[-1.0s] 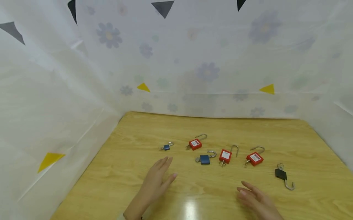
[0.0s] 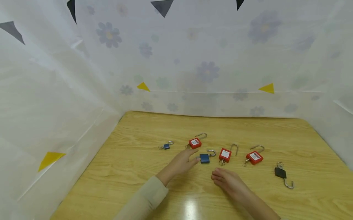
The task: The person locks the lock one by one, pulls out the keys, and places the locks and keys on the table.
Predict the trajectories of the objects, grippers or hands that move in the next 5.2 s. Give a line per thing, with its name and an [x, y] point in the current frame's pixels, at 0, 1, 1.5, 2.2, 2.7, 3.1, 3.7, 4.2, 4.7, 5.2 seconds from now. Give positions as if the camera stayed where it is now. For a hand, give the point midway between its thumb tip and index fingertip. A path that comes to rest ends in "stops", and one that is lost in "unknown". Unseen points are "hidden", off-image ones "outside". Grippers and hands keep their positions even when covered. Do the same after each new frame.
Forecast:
large blue padlock: [205, 158] [205, 158] [205, 159] [203, 162] [205, 170] [202, 175] [203, 180] [204, 182] [204, 183] [208, 189]
small silver key of the blue padlock: hidden hidden hidden [199, 168] [202, 179] [202, 185] [202, 190] [203, 191] [203, 194] [206, 201]
left hand: [200, 154] [206, 158] [206, 160] [208, 163] [208, 170] [205, 174] [206, 178] [207, 180] [207, 181] [212, 186]
right hand: [217, 170] [212, 163] [211, 163] [210, 163] [210, 166] [206, 170] [207, 175] [207, 176] [208, 172] [202, 166]

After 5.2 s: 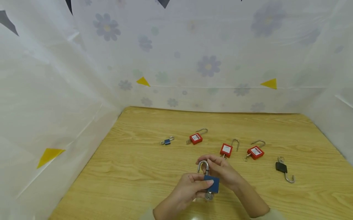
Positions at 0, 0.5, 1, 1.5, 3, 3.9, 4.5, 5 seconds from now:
large blue padlock: [211, 184] [211, 184] [210, 182] [209, 180] [206, 177] [205, 180] [202, 174] [203, 171]
small silver key of the blue padlock: [209, 196] [208, 195] [209, 193] [208, 190] [203, 187] [203, 191] [201, 185] [202, 182]
left hand: [215, 181] [214, 181] [214, 179] [212, 177] [209, 174] [211, 174] [206, 166] [206, 164]
right hand: [204, 161] [208, 162] [210, 163] [208, 162] [204, 161] [204, 164] [212, 164] [201, 188]

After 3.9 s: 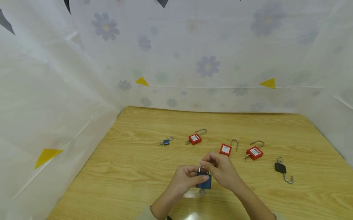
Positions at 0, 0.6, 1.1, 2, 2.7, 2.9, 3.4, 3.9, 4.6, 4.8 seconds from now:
large blue padlock: [204, 181] [200, 174] [202, 171] [202, 171] [202, 172] [201, 170] [191, 166] [181, 166] stops
small silver key of the blue padlock: [202, 192] [200, 186] [201, 183] [203, 181] [202, 182] [202, 183] [194, 188] [184, 192] [181, 187] [181, 186]
left hand: [210, 175] [205, 167] [205, 164] [205, 162] [205, 164] [203, 160] [195, 158] [184, 159] stops
right hand: [203, 165] [211, 164] [199, 188] [201, 188] [201, 189] [200, 192] [193, 191] [185, 195] [183, 188] [183, 187]

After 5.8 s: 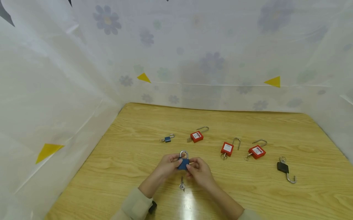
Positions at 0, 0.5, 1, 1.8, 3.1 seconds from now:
left hand: [184, 158] [183, 163] [184, 165] [184, 168] [191, 133]
right hand: [189, 164] [187, 167] [187, 169] [187, 167] [205, 146]

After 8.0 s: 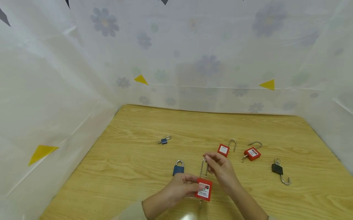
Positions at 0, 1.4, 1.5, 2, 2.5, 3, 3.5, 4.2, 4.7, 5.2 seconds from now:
red padlock with white label: [204, 189] [202, 185] [202, 185] [200, 177] [199, 170] [200, 171] [200, 171] [201, 168] [199, 167] [190, 163]
silver key of the red padlock: [201, 203] [200, 199] [200, 199] [199, 191] [200, 183] [201, 184] [203, 184] [204, 182] [203, 188] [203, 187]
left hand: [205, 184] [202, 181] [203, 182] [200, 173] [199, 166] [200, 166] [200, 166] [200, 164] [197, 162] [189, 159]
right hand: [206, 156] [204, 162] [204, 162] [208, 171] [202, 189] [200, 188] [205, 189] [207, 188] [205, 196] [205, 195]

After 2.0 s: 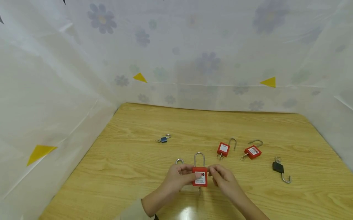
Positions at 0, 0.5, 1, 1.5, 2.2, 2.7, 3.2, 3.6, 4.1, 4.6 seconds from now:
red padlock with white label: [200, 177] [199, 170] [200, 171] [201, 170] [202, 168] [200, 166] [190, 163] [189, 166] stops
silver key of the red padlock: [200, 190] [201, 182] [202, 183] [204, 184] [205, 182] [204, 187] [204, 186] [202, 189] [200, 188] [199, 187]
left hand: [201, 173] [199, 165] [200, 165] [201, 165] [201, 163] [198, 161] [189, 158] [189, 162] stops
right hand: [208, 170] [202, 188] [201, 187] [206, 189] [207, 187] [206, 195] [206, 194] [204, 189] stops

